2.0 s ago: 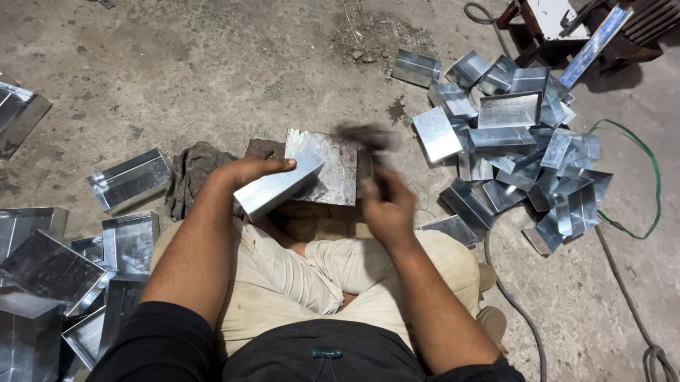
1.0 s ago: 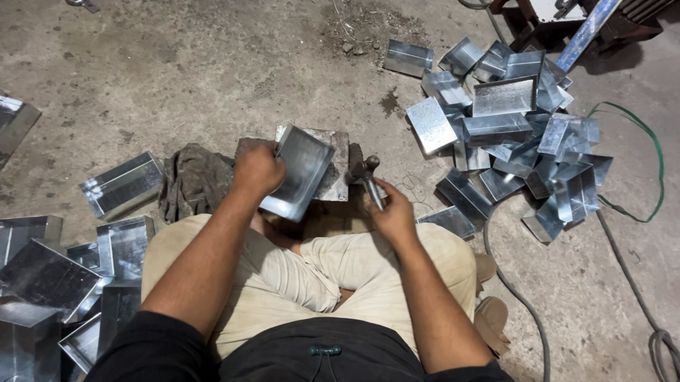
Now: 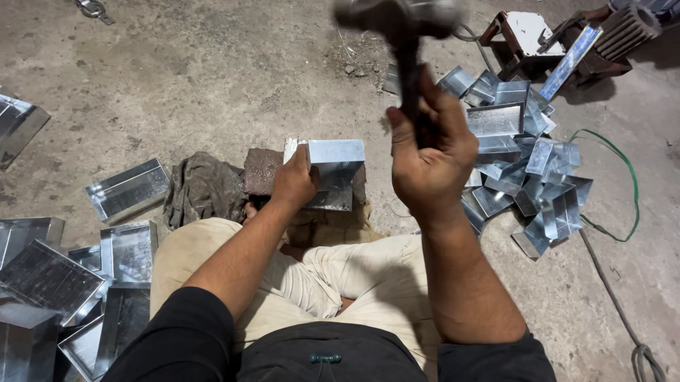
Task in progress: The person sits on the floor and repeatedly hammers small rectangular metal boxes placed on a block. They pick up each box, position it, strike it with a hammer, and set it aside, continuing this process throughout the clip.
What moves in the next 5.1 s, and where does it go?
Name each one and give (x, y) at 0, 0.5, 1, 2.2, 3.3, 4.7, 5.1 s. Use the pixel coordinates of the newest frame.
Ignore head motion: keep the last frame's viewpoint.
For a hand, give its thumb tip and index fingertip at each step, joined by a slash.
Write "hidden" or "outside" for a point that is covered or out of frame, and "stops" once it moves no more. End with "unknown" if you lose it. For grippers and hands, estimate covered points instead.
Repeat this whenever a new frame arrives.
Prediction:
ball-peen hammer: (407, 69) (375, 101) (398, 164) (389, 218) (445, 147) (390, 166) (382, 189)
rectangular sheet-metal box: (336, 163) (339, 163) (334, 161) (321, 200) (337, 171) (307, 165) (301, 165)
left hand: (314, 170)/(306, 150) (317, 170)/(308, 147) (313, 163)/(310, 146) (309, 185)/(317, 167) (318, 171)/(313, 151) (313, 165)/(326, 158) (308, 163)/(319, 159)
right hand: (393, 121)/(403, 95) (367, 139)/(374, 117) (392, 181)/(404, 160) (379, 215)/(382, 208) (434, 179)/(455, 152) (388, 188)/(395, 166) (376, 210)/(385, 187)

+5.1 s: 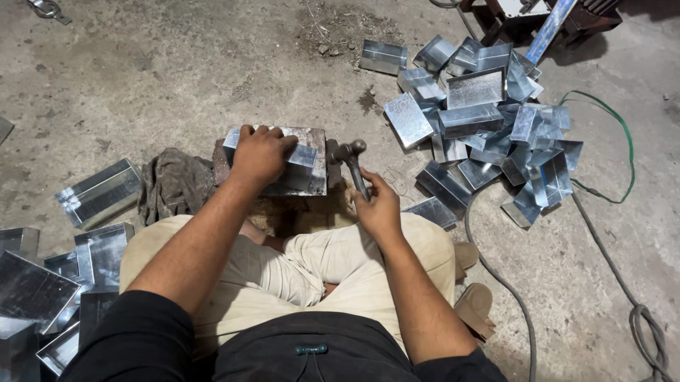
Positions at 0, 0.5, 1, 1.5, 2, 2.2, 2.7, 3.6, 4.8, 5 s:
ball-peen hammer: (356, 173) (357, 142) (347, 157) (336, 179) (339, 182) (354, 177) (363, 180) (339, 99) (337, 161) (339, 160)
rectangular sheet-metal box: (272, 156) (275, 164) (273, 161) (271, 156) (269, 155) (273, 158) (279, 157) (302, 154) (287, 175) (287, 175)
left hand: (279, 153)/(290, 148) (291, 157)/(282, 134) (283, 154)/(276, 131) (281, 150)/(271, 127) (290, 150)/(269, 124) (281, 192)/(267, 132) (284, 191)/(264, 125) (304, 197)/(284, 133) (281, 205)/(286, 146) (279, 205)/(284, 145)
right hand: (352, 195)/(359, 171) (354, 164)/(361, 142) (349, 179)/(354, 158) (338, 193)/(339, 174) (340, 199)/(343, 179) (353, 197)/(357, 174) (362, 198)/(370, 175) (340, 126)/(344, 99) (340, 173)/(342, 152) (341, 176)/(344, 155)

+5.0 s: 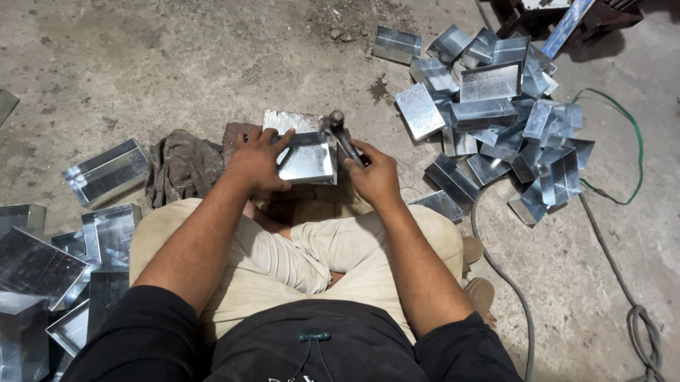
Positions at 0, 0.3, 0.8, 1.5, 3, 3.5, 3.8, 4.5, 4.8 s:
ball-peen hammer: (347, 145) (394, 122) (344, 167) (365, 197) (364, 196) (353, 149) (335, 151) (329, 164) (343, 177)
rectangular sheet-metal box: (293, 158) (274, 171) (266, 167) (276, 147) (274, 146) (279, 159) (280, 162) (279, 208) (498, 82)
left hand: (285, 188)/(292, 128) (273, 175)/(256, 137) (272, 163)/(262, 179) (293, 163)/(266, 117) (293, 175)/(269, 117) (291, 193)/(286, 126) (290, 193)/(287, 131) (316, 243)/(341, 189) (564, 87)/(610, 5)
right hand: (348, 162)/(352, 140) (387, 147)/(398, 127) (346, 186)/(351, 167) (358, 186)/(365, 179) (355, 188)/(364, 178) (351, 170)/(357, 154) (333, 162)/(340, 143) (328, 181)/(333, 162) (340, 190)/(346, 169)

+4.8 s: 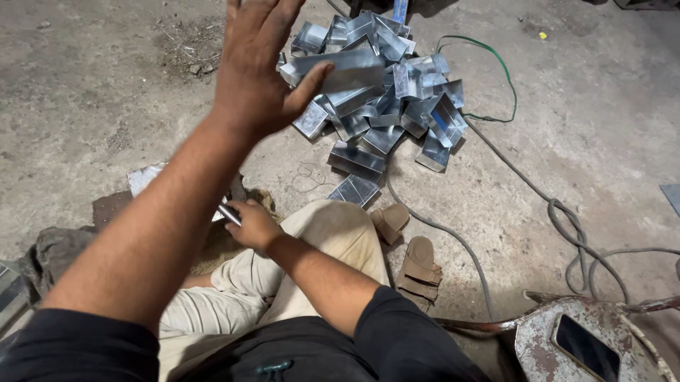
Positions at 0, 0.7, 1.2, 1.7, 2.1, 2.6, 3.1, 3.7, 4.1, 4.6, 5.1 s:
ball-peen hammer: (227, 212) (219, 214) (223, 205) (212, 210) (225, 210) (231, 173) (231, 177) (204, 192) (200, 200) (195, 202) (206, 202)
rectangular sheet-metal box: (340, 72) (336, 88) stops
rectangular sheet-metal box: outside outside outside outside (69, 221) (132, 217) (101, 214) (91, 211) (90, 212) (81, 218) (83, 222)
left hand: (325, 71)/outside outside outside outside (53, 231)/(56, 221) (131, 229)/(101, 221) (167, 233)/(123, 178) (155, 234)/(125, 176) (155, 235)/(126, 177) (154, 235)/(125, 178) (156, 241)/(133, 182)
right hand: (228, 226)/(228, 203) (230, 227)/(228, 212) (233, 231)/(237, 207) (227, 238)/(231, 208) (235, 234)/(236, 211) (240, 212)/(243, 185) (232, 211)/(232, 193) (219, 213)/(211, 186) (218, 222)/(210, 197) (215, 223)/(206, 202) (221, 222)/(215, 199)

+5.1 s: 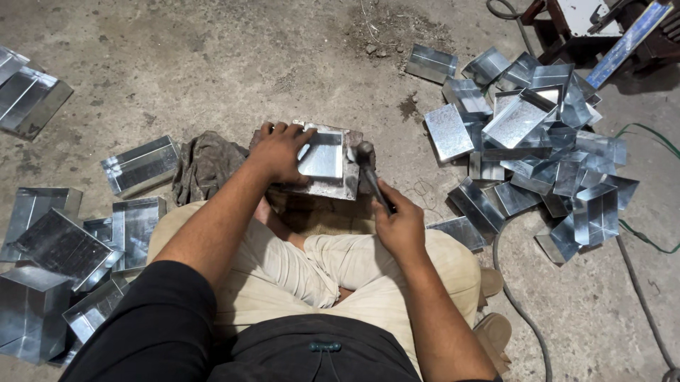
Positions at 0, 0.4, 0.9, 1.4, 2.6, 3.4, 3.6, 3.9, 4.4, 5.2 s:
ball-peen hammer: (372, 178) (376, 155) (372, 164) (527, 155) (376, 193) (397, 174) (418, 142) (509, 77) (391, 96) (406, 190)
rectangular sheet-metal box: (304, 154) (307, 160) (307, 159) (285, 167) (303, 161) (331, 145) (330, 146) (337, 146) (340, 147) (328, 160)
left hand: (306, 186)/(313, 129) (306, 190)/(317, 134) (308, 188)/(315, 130) (300, 154)/(291, 153) (311, 159)/(291, 128) (310, 144)/(309, 122) (311, 144)/(308, 122) (314, 144)/(312, 127) (316, 149)/(312, 128) (308, 144)/(300, 124)
right hand: (375, 202)/(380, 179) (377, 180)/(381, 159) (372, 185)/(380, 163) (471, 186)/(491, 172) (372, 201)/(378, 188) (390, 194)/(406, 169) (413, 175)/(425, 149) (446, 130)/(476, 111) (380, 142)/(398, 108) (393, 195)/(397, 182)

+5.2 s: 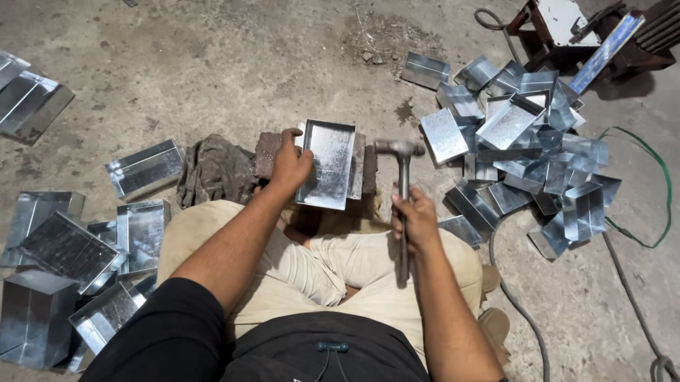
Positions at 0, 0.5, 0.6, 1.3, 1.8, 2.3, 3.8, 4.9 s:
ball-peen hammer: (404, 191) (394, 205) (395, 205) (457, 133) (361, 129) (503, 141) (366, 183) (375, 186)
rectangular sheet-metal box: (326, 164) (306, 168) (304, 165) (341, 159) (339, 155) (303, 154) (294, 153) (302, 186)
left hand: (307, 149)/(298, 130) (305, 165)/(289, 130) (288, 157)/(265, 133) (319, 164)/(316, 144) (313, 157)/(314, 132) (309, 150)/(320, 145) (312, 152)/(295, 125) (311, 183)/(292, 153)
right hand: (392, 196)/(394, 183) (381, 201)/(388, 202) (381, 202)/(388, 203) (439, 161)/(462, 136) (367, 152)/(368, 118) (456, 153)/(477, 138) (364, 198)/(368, 176) (374, 197)/(380, 180)

